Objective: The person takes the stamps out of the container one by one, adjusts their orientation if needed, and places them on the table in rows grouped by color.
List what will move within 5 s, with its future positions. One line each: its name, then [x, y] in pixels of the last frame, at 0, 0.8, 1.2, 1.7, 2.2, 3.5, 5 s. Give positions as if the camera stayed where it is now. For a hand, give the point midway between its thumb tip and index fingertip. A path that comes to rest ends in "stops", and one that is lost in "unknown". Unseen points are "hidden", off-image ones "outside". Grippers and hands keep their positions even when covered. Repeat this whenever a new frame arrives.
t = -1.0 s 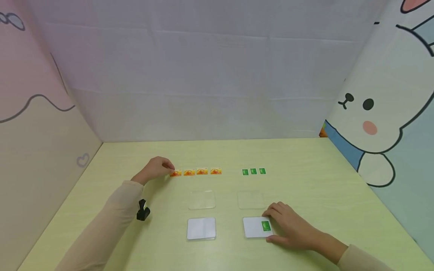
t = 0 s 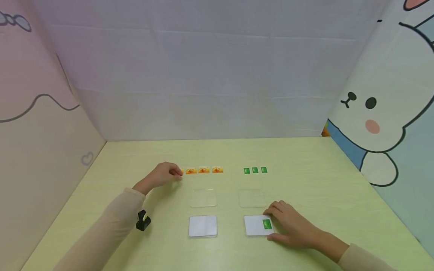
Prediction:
left hand: [180, 177] [189, 184] [194, 188] [200, 191] [207, 198] [227, 212] [259, 220]

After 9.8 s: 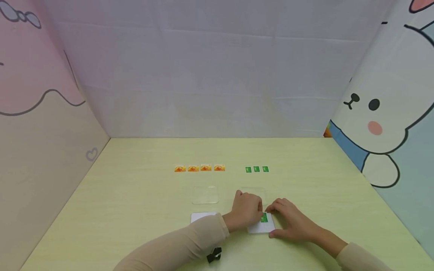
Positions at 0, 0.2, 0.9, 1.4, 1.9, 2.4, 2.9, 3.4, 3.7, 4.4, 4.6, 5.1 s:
green postage stamp: [264, 218] [263, 217] [264, 215] [264, 213] [261, 212] [256, 203] [252, 199] [250, 200] [248, 198] [246, 200] [245, 198] [243, 194]
left hand: [260, 214] [261, 213] [260, 212] [260, 210] [258, 208] [253, 200] [249, 196] [247, 196] [246, 195] [244, 196] [243, 195] [240, 191]

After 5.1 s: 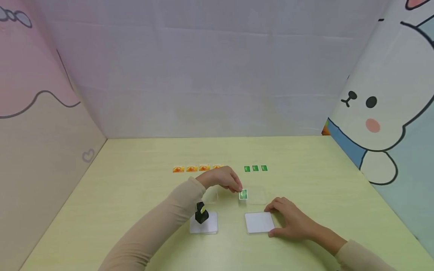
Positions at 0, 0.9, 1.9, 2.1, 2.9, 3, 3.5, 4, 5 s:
green postage stamp: [243, 194] [244, 189] [243, 182] [242, 181] [242, 176] [241, 176] [241, 176] [240, 173] [238, 171]
left hand: [240, 191] [241, 185] [240, 179] [239, 177] [239, 173] [239, 173] [238, 173] [237, 171] [236, 168]

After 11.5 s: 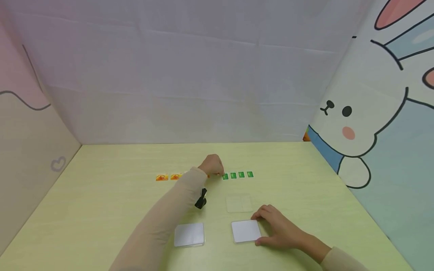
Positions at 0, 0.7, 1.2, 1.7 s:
left hand: [221, 175] [223, 177] [225, 180] [223, 188]

